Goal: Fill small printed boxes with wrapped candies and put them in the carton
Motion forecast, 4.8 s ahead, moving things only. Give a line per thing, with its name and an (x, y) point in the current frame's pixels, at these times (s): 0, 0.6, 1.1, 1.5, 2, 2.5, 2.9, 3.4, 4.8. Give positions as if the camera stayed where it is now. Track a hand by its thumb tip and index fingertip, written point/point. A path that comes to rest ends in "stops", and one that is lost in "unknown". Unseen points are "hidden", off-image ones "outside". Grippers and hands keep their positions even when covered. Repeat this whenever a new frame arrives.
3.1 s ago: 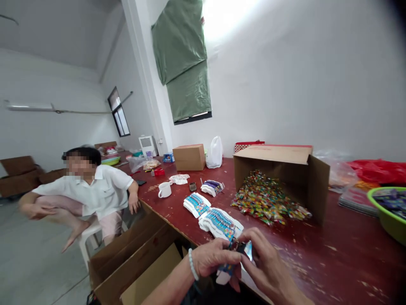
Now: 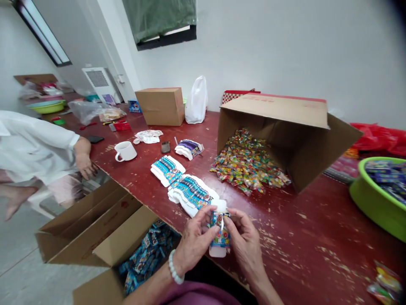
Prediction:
small blue printed box: (219, 232) (212, 238) (208, 238) (205, 235) (207, 237) (190, 265) (182, 246) (209, 228) (201, 235)
wrapped candy packet: hidden hidden hidden hidden hidden (248, 187) (243, 204) (213, 220) hidden
left hand: (221, 227)/(218, 210) (215, 221)/(212, 209) (207, 212)/(222, 213) (208, 212)/(219, 210) (210, 213)/(219, 212) (188, 274)/(195, 250) (187, 250)/(194, 238) (209, 237)/(213, 219) (203, 215)/(210, 206)
right hand: (226, 217)/(226, 212) (219, 219)/(221, 222) (215, 222)/(216, 225) (214, 214)/(215, 221) (213, 223)/(211, 225) (244, 192)/(241, 186) (242, 205)/(242, 198) (215, 221)/(207, 214) (207, 224)/(203, 225)

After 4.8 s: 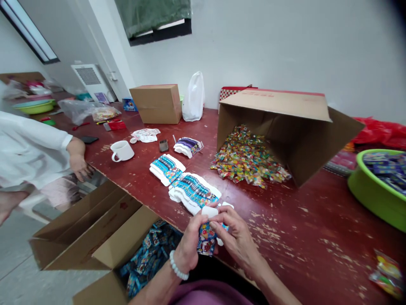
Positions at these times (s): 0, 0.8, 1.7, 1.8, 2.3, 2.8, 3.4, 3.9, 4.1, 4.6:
small blue printed box: (207, 235) (208, 237) (207, 236) (205, 235) (154, 238) hidden hidden hidden hidden hidden
small blue printed box: (225, 213) (225, 213) (225, 213) (225, 213) (225, 213) (223, 232) (225, 240) (216, 240) (211, 242) (211, 233)
left hand: (207, 214)/(214, 204) (208, 208)/(221, 208) (209, 212)/(217, 206) (206, 211)/(213, 205) (157, 223)/(159, 219) (220, 238)/(216, 222) (224, 237)/(215, 237) (224, 265)/(227, 259) (222, 260)/(227, 248) (228, 238)/(225, 235)
right hand: (213, 222)/(208, 225) (216, 223)/(214, 225) (207, 253)/(208, 218) (207, 253)/(206, 214) (211, 237)/(217, 203) (225, 234)/(229, 219) (227, 231)/(227, 226) (223, 234)/(221, 235) (223, 246)/(217, 240) unknown

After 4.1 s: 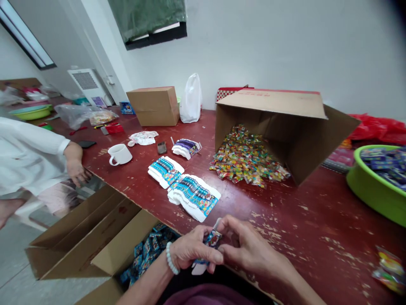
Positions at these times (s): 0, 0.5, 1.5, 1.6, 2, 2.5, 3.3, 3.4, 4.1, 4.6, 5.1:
small blue printed box: (209, 244) (209, 236) (221, 231) (222, 240) (220, 240) (216, 242) (223, 236) (224, 237) (224, 223) (229, 233) (226, 243)
wrapped candy packet: hidden hidden hidden hidden hidden hidden (256, 180) (254, 180) (240, 224) (239, 227) hidden
left hand: (223, 262)/(227, 250) (228, 240)/(225, 236) (220, 230)/(213, 209) (222, 232)/(217, 216) (221, 227)/(217, 219) (213, 215)/(226, 218) (223, 225)/(223, 215) (227, 232)/(223, 219) (217, 217)/(207, 211) (223, 233)/(212, 224) (229, 235)/(228, 218)

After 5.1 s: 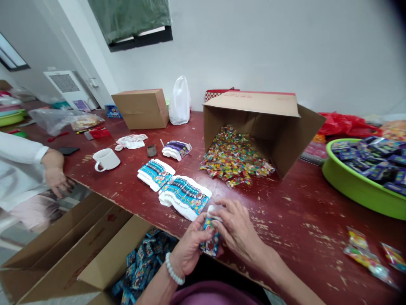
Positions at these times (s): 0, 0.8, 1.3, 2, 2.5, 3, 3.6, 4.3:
small blue printed box: (211, 234) (203, 236) (203, 239) (198, 233) (146, 250) hidden hidden hidden
small blue printed box: (199, 203) (199, 203) (199, 203) (199, 203) (199, 203) (203, 200) (203, 234) (202, 245)
left hand: (218, 230)/(217, 214) (202, 213)/(207, 214) (203, 214)/(211, 211) (197, 209)/(204, 207) (147, 231)/(148, 227) (176, 208)/(176, 200) (201, 232)/(216, 234) (201, 241)/(216, 253)
right hand: (217, 219)/(210, 214) (209, 224)/(208, 227) (207, 224)/(208, 224) (200, 253)/(196, 215) (199, 208)/(204, 190) (212, 190)/(213, 195) (207, 217)/(206, 196) (211, 238)/(206, 228)

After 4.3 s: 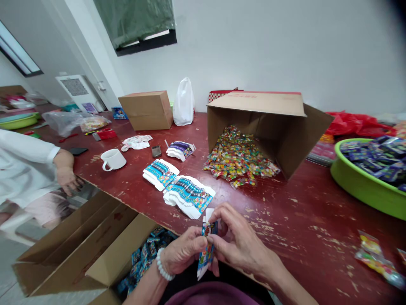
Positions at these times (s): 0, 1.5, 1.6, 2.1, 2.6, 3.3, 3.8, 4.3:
small blue printed box: (207, 244) (210, 236) (209, 238) (207, 243) (205, 239) (208, 240) (213, 244) (202, 218)
wrapped candy packet: hidden hidden hidden hidden hidden hidden (238, 181) (230, 205)
left hand: (205, 239)/(220, 252) (211, 223)/(210, 218) (211, 223)/(211, 221) (211, 227)/(211, 226) (200, 210)/(216, 211) (204, 213)/(218, 212) (222, 246)/(217, 230) (201, 213)/(191, 210)
right hand: (215, 237)/(210, 227) (216, 215)/(214, 221) (215, 215)/(215, 224) (214, 220)/(213, 212) (213, 219)/(214, 229) (213, 227)/(211, 233) (233, 189)/(230, 182) (234, 196)/(233, 194)

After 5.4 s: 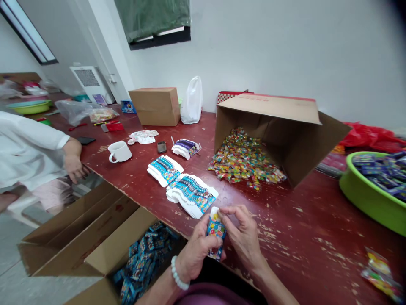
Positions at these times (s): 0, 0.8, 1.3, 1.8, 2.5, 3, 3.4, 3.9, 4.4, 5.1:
small blue printed box: (215, 235) (208, 236) (209, 237) (207, 241) (161, 238) hidden hidden hidden hidden hidden
small blue printed box: (206, 201) (206, 201) (206, 201) (206, 201) (206, 201) (205, 201) (206, 239) (208, 233) (206, 243) (207, 229)
left hand: (222, 242)/(225, 216) (209, 210)/(217, 215) (207, 208)/(220, 212) (209, 215)/(218, 213) (163, 222)/(163, 214) (176, 213)/(173, 201) (207, 239)/(225, 240) (217, 243)/(230, 232) (214, 240)/(226, 243) (221, 232)/(222, 232)
right hand: (224, 214)/(220, 214) (216, 220)/(217, 219) (215, 222)/(212, 223) (209, 238)/(208, 228) (196, 220)/(203, 194) (214, 193)/(215, 193) (215, 208)/(212, 209) (210, 226)/(215, 201) (218, 235)/(215, 233) (213, 218)/(211, 225)

